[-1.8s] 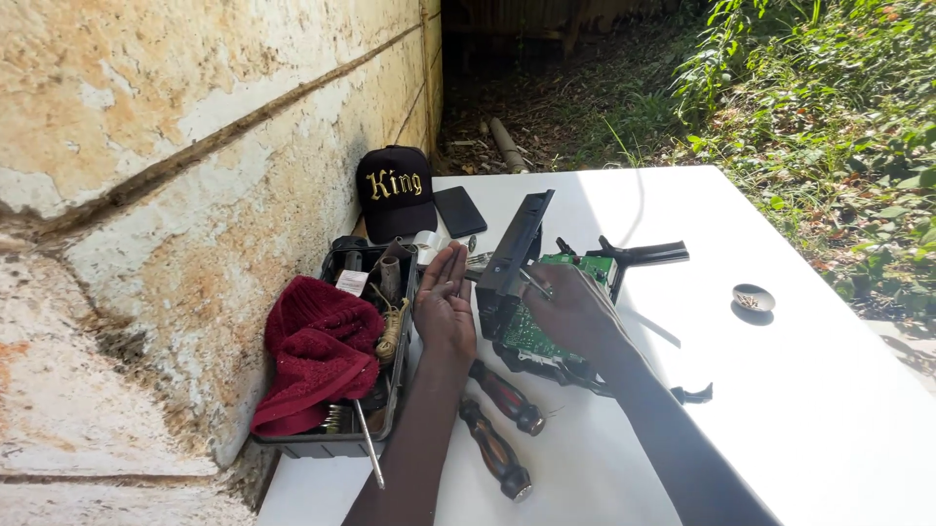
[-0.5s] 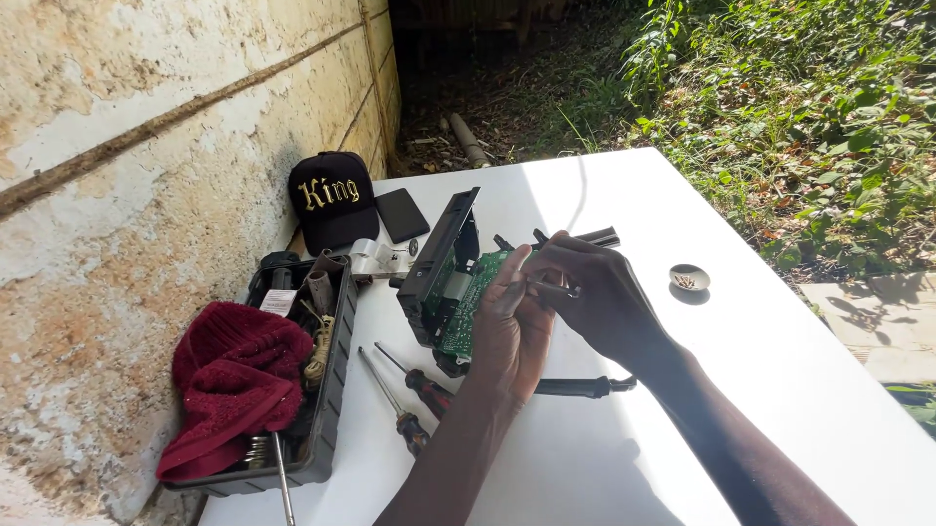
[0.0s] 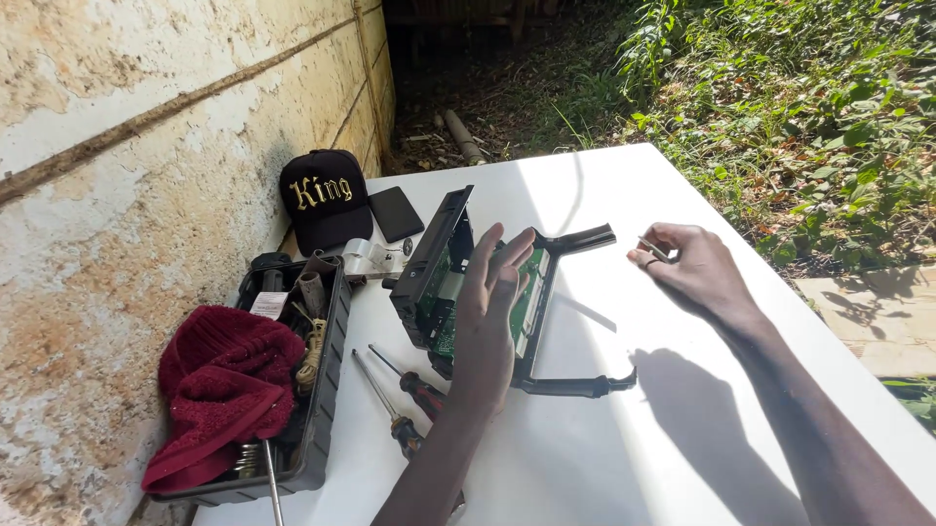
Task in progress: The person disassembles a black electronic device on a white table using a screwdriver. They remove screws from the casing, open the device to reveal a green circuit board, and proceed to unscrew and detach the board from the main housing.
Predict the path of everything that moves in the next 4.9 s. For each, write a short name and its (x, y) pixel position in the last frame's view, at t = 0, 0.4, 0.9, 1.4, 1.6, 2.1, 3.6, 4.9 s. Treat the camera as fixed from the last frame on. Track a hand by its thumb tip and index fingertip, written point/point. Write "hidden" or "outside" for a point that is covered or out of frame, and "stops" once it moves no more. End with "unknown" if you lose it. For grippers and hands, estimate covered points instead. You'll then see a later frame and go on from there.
black electronic device with green circuit board: (456, 300) (456, 300) (480, 297) (466, 291) (463, 289) (461, 296) (454, 293) (456, 289)
small clear-handled screwdriver: (655, 250) (711, 247) (574, 216) (486, 250) (504, 239) (491, 284) (453, 309) (447, 304)
left hand: (511, 266)/(505, 230) (439, 294)/(389, 240) (428, 314)/(399, 275) (415, 271)/(415, 267) (417, 268)/(425, 283) (417, 267)/(418, 291) stops
right hand: (634, 258)/(638, 266) (690, 258)/(698, 263) (571, 236)/(554, 200) (504, 263)/(486, 256) (507, 256)/(502, 245) (487, 289)/(491, 279) (450, 310)/(459, 308) (451, 305)/(457, 307)

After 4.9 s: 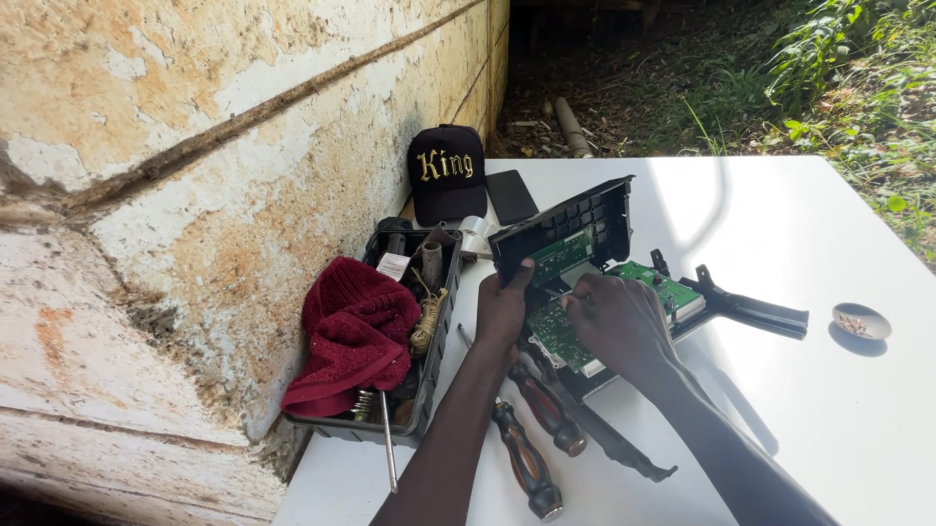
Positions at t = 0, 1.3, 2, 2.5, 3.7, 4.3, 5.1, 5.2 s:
black electronic device with green circuit board: (576, 283) (576, 276) (573, 272) (575, 272) (575, 271) (572, 266) (563, 266) (561, 264)
right hand: (574, 299)/(576, 302) (562, 303)/(554, 295) (559, 300)/(578, 303) (565, 308)/(574, 305) (559, 296)/(570, 307) (563, 303)/(560, 293) (566, 305)/(554, 291) (561, 290)/(556, 281)

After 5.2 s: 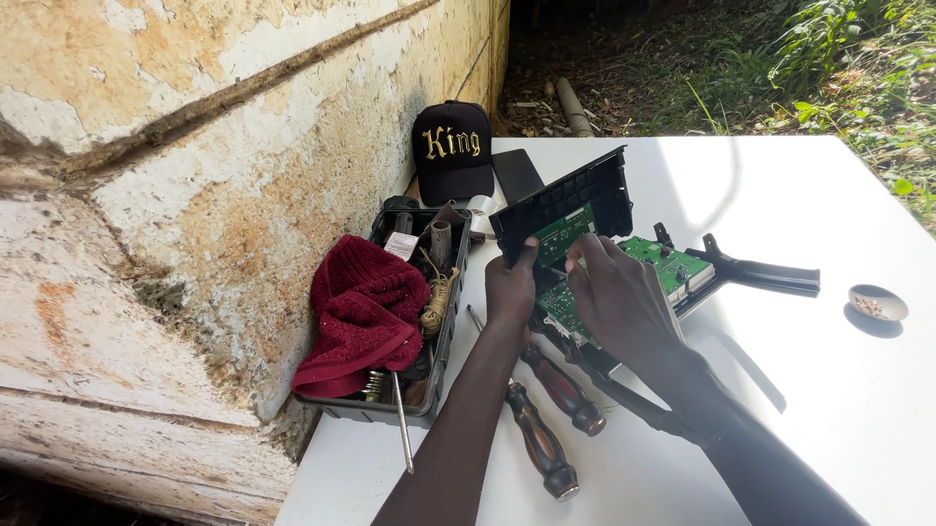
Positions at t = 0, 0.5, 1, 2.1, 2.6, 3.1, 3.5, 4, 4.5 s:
black electronic device with green circuit board: (573, 245) (572, 253) (577, 261) (580, 261) (579, 255) (580, 255) (580, 256) (591, 272) (610, 264)
small clear-handled screwdriver: (567, 275) (570, 274) (577, 275) (576, 275) (579, 284) (584, 279) (582, 277) (611, 208) (543, 250)
left hand: (539, 232)/(543, 264) (540, 229)/(545, 261) (540, 229)/(546, 258) (539, 231)/(545, 262) (537, 231)/(544, 262) (537, 233)/(541, 261) (537, 233)/(542, 263) (534, 239)/(540, 267) (538, 252)/(546, 268)
right hand: (576, 272)/(570, 263) (582, 279)/(574, 264) (593, 263)/(584, 272) (582, 272)/(586, 264) (577, 288)/(573, 266) (580, 290)/(580, 278) (581, 284)/(581, 276) (599, 223)/(594, 221) (551, 262)/(560, 267)

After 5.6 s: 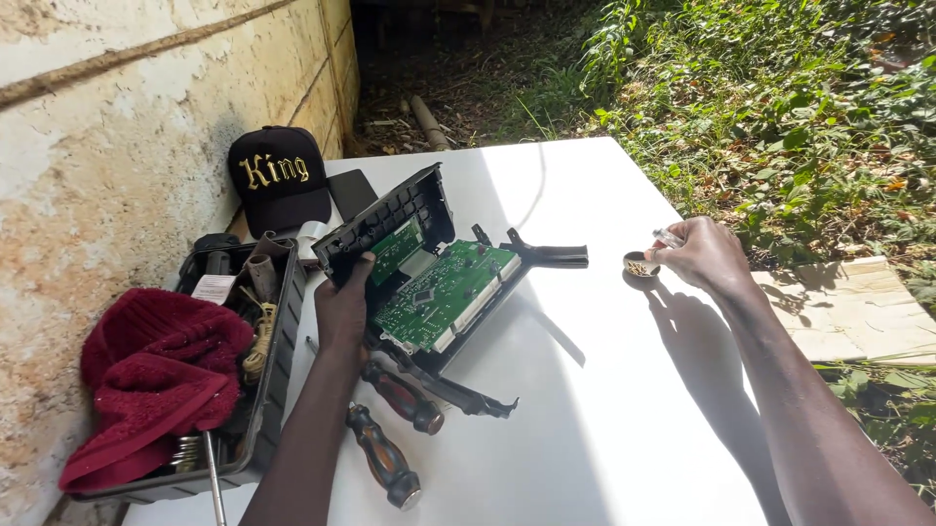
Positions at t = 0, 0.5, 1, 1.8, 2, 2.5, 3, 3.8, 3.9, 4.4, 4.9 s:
small clear-handled screwdriver: (667, 238) (545, 198) (472, 238) (463, 247) (466, 247) (455, 250) (458, 252) (461, 251) (460, 252) (449, 252) (458, 253)
right hand: (645, 255)/(664, 238) (552, 187)/(552, 190) (482, 244)/(481, 241) (477, 251)/(477, 257) (479, 249)/(479, 254) (466, 243)/(470, 260) (471, 255)/(459, 251) (471, 255)/(467, 251) (470, 255)/(468, 253) (461, 248)/(467, 261) (461, 257)/(469, 264)

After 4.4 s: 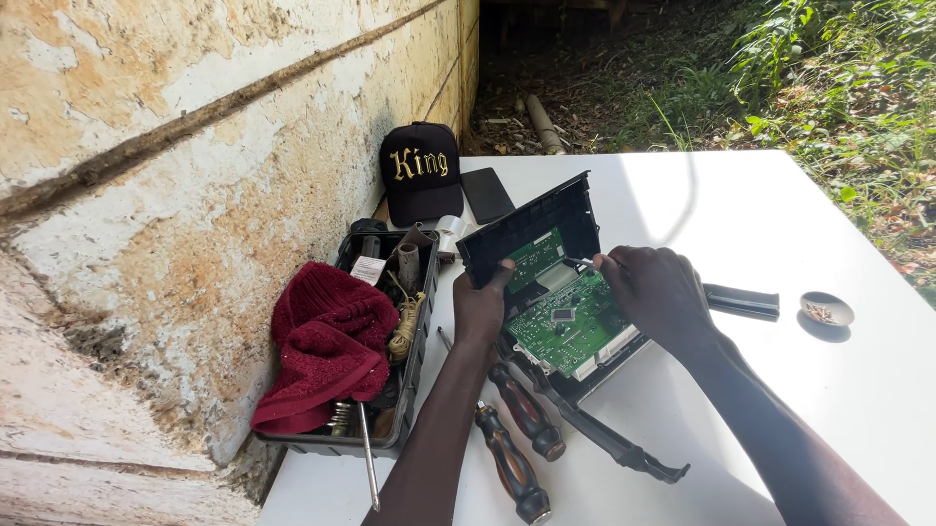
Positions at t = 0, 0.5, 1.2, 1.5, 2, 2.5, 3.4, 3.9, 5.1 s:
small clear-handled screwdriver: (588, 262) (597, 264) (593, 263) (595, 261) (597, 264) (601, 257) (609, 256) (614, 259) (603, 263)
right hand: (605, 260)/(605, 274) (601, 268)/(606, 277) (602, 267)/(606, 274) (601, 270)/(608, 274) (601, 264)/(608, 264) (611, 270)/(599, 257) (609, 256)/(617, 247) (615, 265)/(620, 256) (618, 263)/(614, 268)

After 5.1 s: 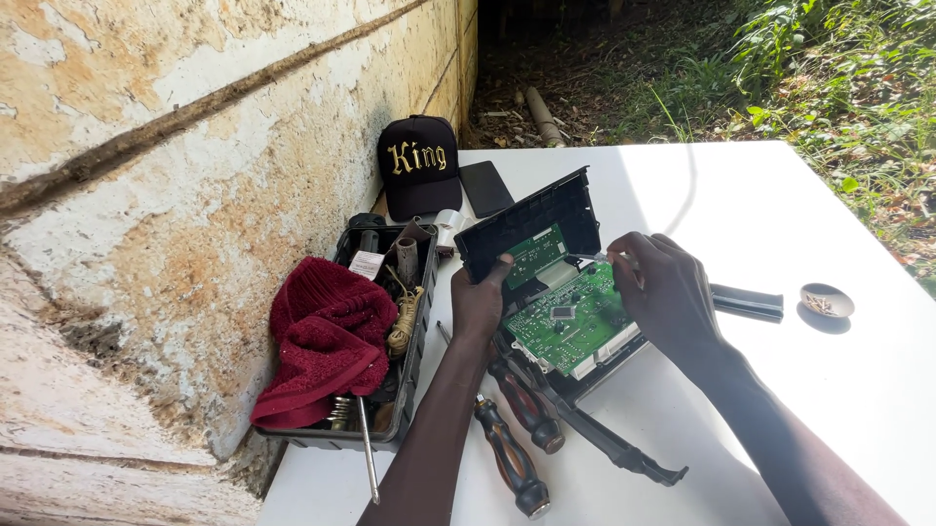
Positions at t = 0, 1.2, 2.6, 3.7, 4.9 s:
small clear-handled screwdriver: (603, 257) (574, 243) (783, 226) (852, 293) (585, 245)
right hand: (617, 257)/(614, 262) (568, 247)/(571, 250) (762, 226)/(765, 222) (829, 293)/(848, 277) (572, 259)/(580, 266)

